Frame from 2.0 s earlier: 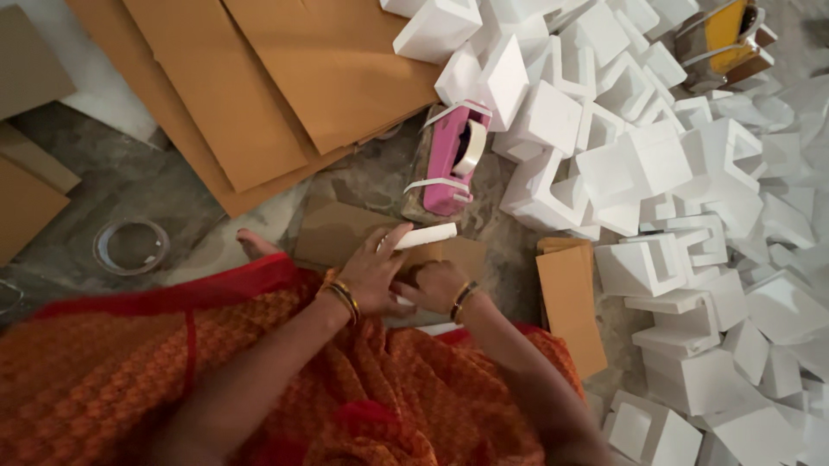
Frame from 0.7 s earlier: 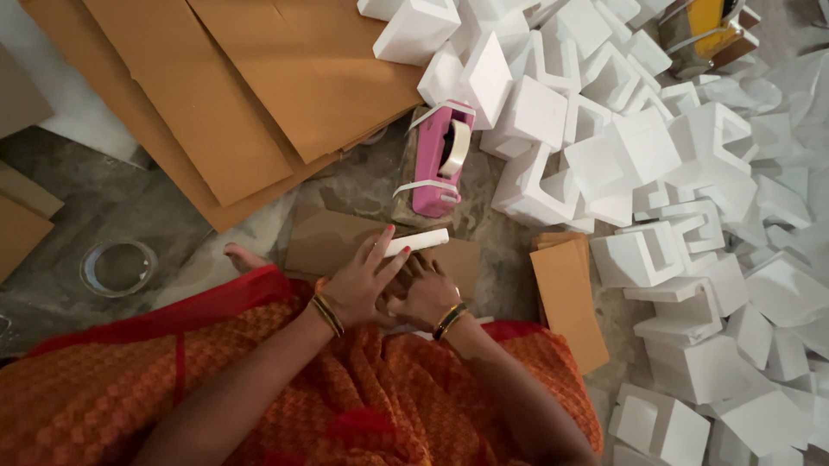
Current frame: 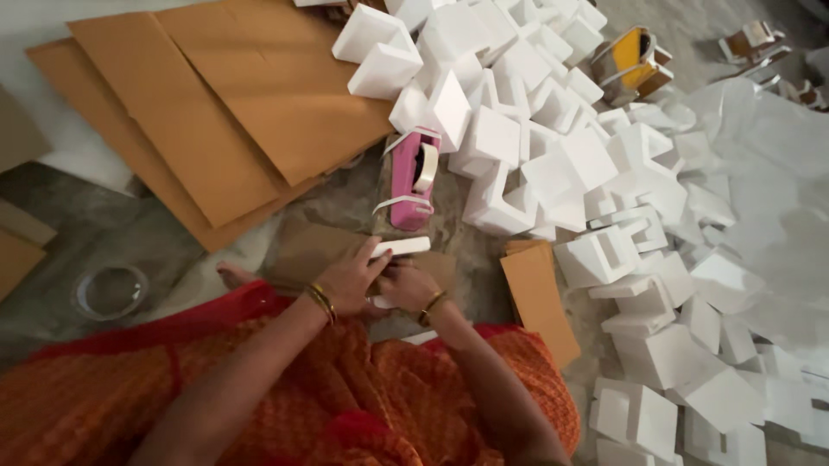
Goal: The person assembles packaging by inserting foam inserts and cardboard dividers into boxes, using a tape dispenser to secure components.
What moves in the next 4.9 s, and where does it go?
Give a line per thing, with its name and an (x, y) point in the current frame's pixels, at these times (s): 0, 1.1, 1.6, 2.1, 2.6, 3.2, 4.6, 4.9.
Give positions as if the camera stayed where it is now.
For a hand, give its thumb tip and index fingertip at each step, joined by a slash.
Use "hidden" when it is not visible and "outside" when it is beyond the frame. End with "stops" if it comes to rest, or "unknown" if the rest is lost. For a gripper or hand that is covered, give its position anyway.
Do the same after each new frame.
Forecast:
white U-shaped foam insert: (399, 269) (392, 281) (385, 279) (385, 275) (383, 281) (390, 295) (399, 294) (406, 294)
orange-brown cardboard liner strip: (403, 264) (386, 282) (386, 281) (387, 277) (387, 288) (394, 295) (394, 292) (406, 294)
brown cardboard strip: hidden (385, 343) (369, 338) (369, 336) (367, 340) (376, 354) (379, 350) (387, 353)
left hand: (383, 298)/(391, 248) (376, 263)/(387, 241) (396, 244)/(395, 247) (404, 260)/(404, 243) (411, 270)/(393, 252) (409, 278)/(395, 263) (409, 252)/(405, 254) (398, 281)/(378, 239)
right hand: (379, 292)/(373, 287) (411, 263)/(420, 240) (411, 260)/(415, 241) (438, 214)/(435, 213) (411, 276)/(406, 276) (419, 237)/(416, 239) (420, 281)/(425, 261) (420, 284)/(424, 265)

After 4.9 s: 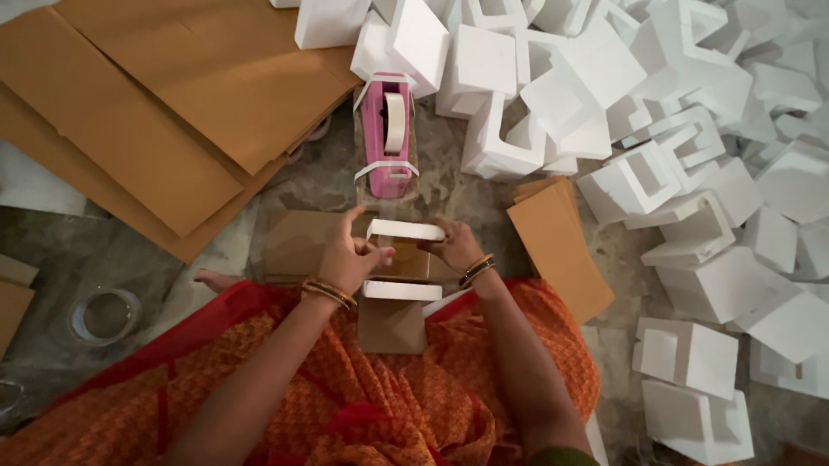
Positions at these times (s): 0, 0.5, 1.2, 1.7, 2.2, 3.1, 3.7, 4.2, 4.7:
white U-shaped foam insert: (404, 260) (404, 262) (405, 276) (390, 255) (407, 279) (383, 246) (379, 248) (381, 252) (375, 254)
orange-brown cardboard liner strip: (404, 260) (397, 262) (398, 274) (387, 254) (403, 271) (388, 245) (387, 249) stops
brown cardboard strip: (391, 324) (393, 327) (397, 336) (387, 297) (382, 308) hidden hidden hidden hidden
left hand: (388, 250)/(361, 208) (390, 243)/(383, 209) (388, 233)/(373, 228) (353, 236)/(350, 234) (384, 248)/(384, 218) (375, 218)/(385, 192) (404, 228)/(401, 193) (396, 238)/(385, 217) (384, 227)/(384, 218)
right hand: (420, 245)/(423, 224) (423, 248)/(421, 229) (417, 255)/(417, 232) (414, 240)/(418, 219) (438, 250)/(442, 230) (402, 229)/(399, 219) (412, 162)/(409, 159) (412, 245)/(408, 247) (416, 193)/(410, 192)

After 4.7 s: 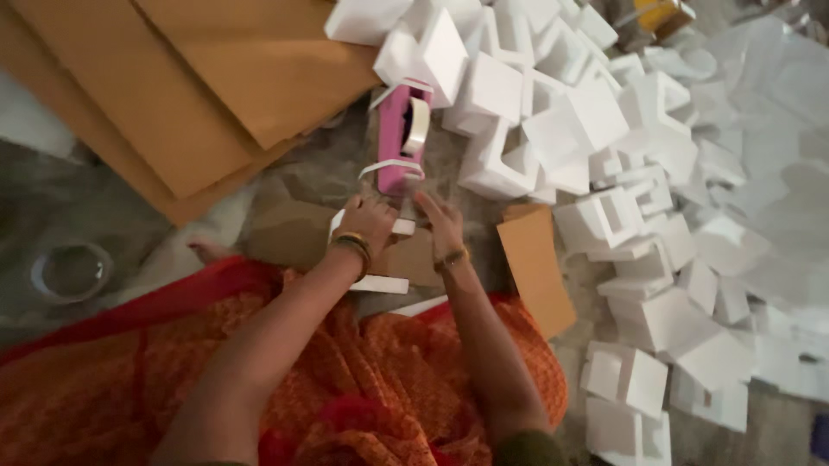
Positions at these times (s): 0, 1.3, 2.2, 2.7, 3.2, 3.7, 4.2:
white U-shaped foam insert: (376, 255) (405, 266) (405, 271) (404, 282) (405, 281) (395, 286) (395, 236)
orange-brown cardboard liner strip: (386, 258) (409, 267) (402, 270) (401, 282) (399, 279) (391, 287) (399, 247)
brown cardboard strip: hidden hidden hidden hidden hidden (387, 243) (357, 262)
left hand: (389, 230)/(390, 222) (394, 236)/(398, 227) (399, 236)/(395, 235) (386, 261)/(375, 221) (400, 205)/(377, 205) (359, 229)/(349, 223) (391, 227)/(390, 203)
right hand: (425, 202)/(417, 200) (431, 253)/(435, 223) (409, 254)/(411, 231) (414, 262)/(413, 239) (414, 262)/(413, 236) (421, 271)/(425, 248) (410, 279)/(420, 261)

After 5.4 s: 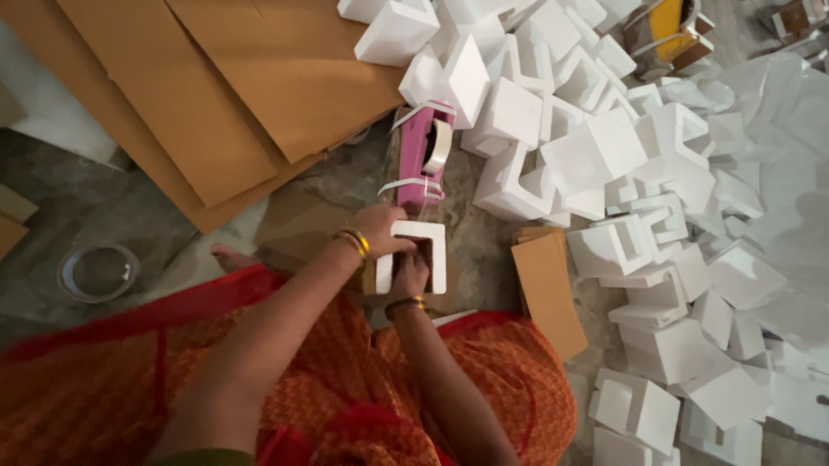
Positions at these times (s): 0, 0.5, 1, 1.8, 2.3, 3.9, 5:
white U-shaped foam insert: (412, 254) (411, 263) (409, 275) (673, 308) outside outside outside
orange-brown cardboard liner strip: (417, 256) (416, 269) (410, 285) (676, 314) hidden hidden hidden
brown cardboard strip: (370, 273) (367, 284) (365, 294) (716, 319) outside outside outside
white U-shaped foam insert: (635, 449) (635, 449) (635, 449) (635, 449) (635, 449) (698, 367) (409, 247)
left hand: (407, 246)/(398, 228) (410, 249)/(407, 237) (408, 261)/(401, 249) (414, 273)/(424, 241) (404, 252)/(408, 234) (355, 250)/(358, 234) (330, 240)/(316, 212)
right hand: (411, 248)/(405, 241) (380, 297)/(379, 286) (426, 219)/(422, 218) (727, 373)/(701, 341) outside (689, 384)/(702, 388) (425, 273)/(452, 244)

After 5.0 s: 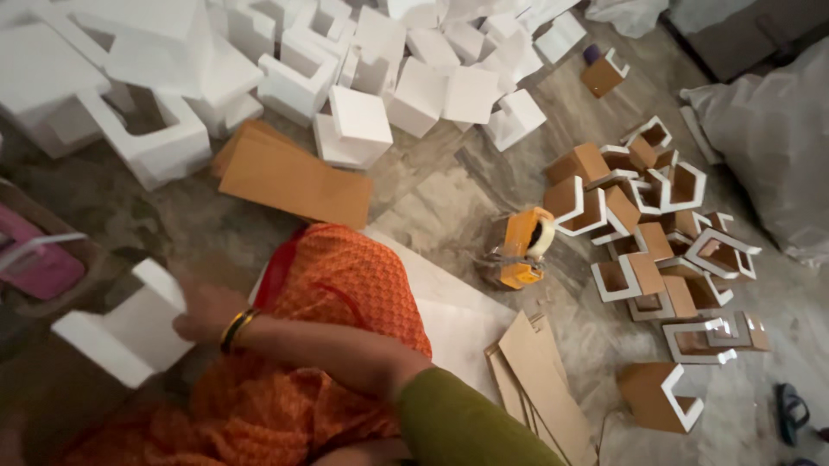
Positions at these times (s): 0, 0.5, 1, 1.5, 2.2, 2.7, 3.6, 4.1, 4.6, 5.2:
white U-shaped foam insert: (127, 324) (161, 292) (149, 298) (120, 314) (89, 333) (89, 337) (92, 343) (99, 361) (93, 366) (85, 346)
brown cardboard strip: (126, 349) (126, 349) (9, 401) outside outside (127, 358) (125, 354) hidden hidden hidden
orange-brown cardboard liner strip: (295, 179) (295, 179) (295, 179) (295, 179) (295, 179) (295, 179) (295, 179) (129, 286) (147, 290) (140, 309)
left hand: (69, 392)/(15, 392) (20, 406)/outside outside outside (79, 367)/(21, 364) (151, 359)/(20, 352) (138, 391)/(57, 340) (149, 379)/outside (134, 371)/(67, 342) (155, 367)/(46, 349)
right hand: (176, 321)/(171, 267) (197, 288)/(191, 245) (185, 285)/(175, 251) (162, 306)/(155, 270) (199, 252)/(193, 238) (175, 295)/(160, 300) (361, 124)/(386, 102) (124, 364)/(78, 295) (112, 370)/(76, 317) (131, 378)/(102, 362)

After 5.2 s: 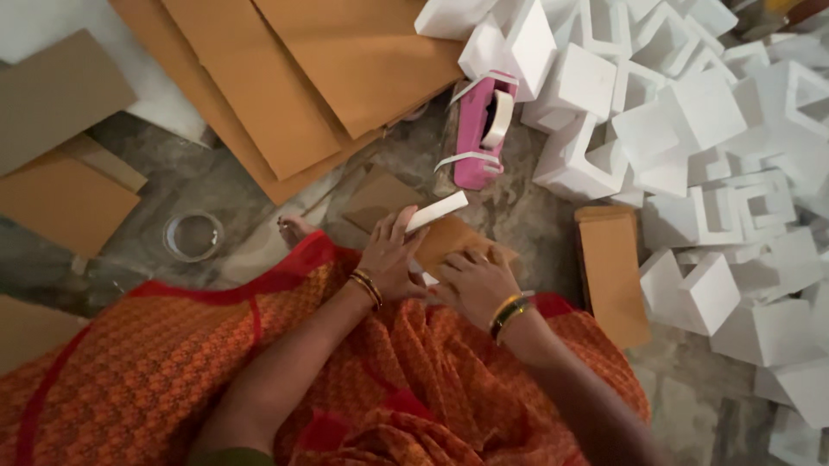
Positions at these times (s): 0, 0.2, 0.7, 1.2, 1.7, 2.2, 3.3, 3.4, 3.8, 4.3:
white U-shaped foam insert: (434, 242) (444, 246) (448, 242) (459, 257) (457, 258) (447, 247) (449, 244) (449, 247) (446, 249) (446, 258)
brown cardboard strip: hidden hidden hidden hidden (444, 304) (426, 306) (426, 303) (424, 306) (425, 309) (423, 316)
left hand: (435, 290)/(425, 223) (430, 296)/(425, 223) (433, 291)/(432, 219) (422, 294)/(447, 229) (421, 297)/(457, 222) (434, 191)/(440, 187) (472, 229)/(460, 213) (462, 217)/(464, 209) (475, 233)/(462, 213) (457, 222)/(461, 220)
right hand: (437, 288)/(435, 261) (429, 286)/(425, 275) (419, 274)/(428, 271) (488, 242)/(510, 198) (469, 241)/(478, 221) (469, 234)/(477, 211) (489, 244)/(483, 242) (477, 247)/(472, 247) (483, 241)/(477, 239) (478, 214)/(469, 208)

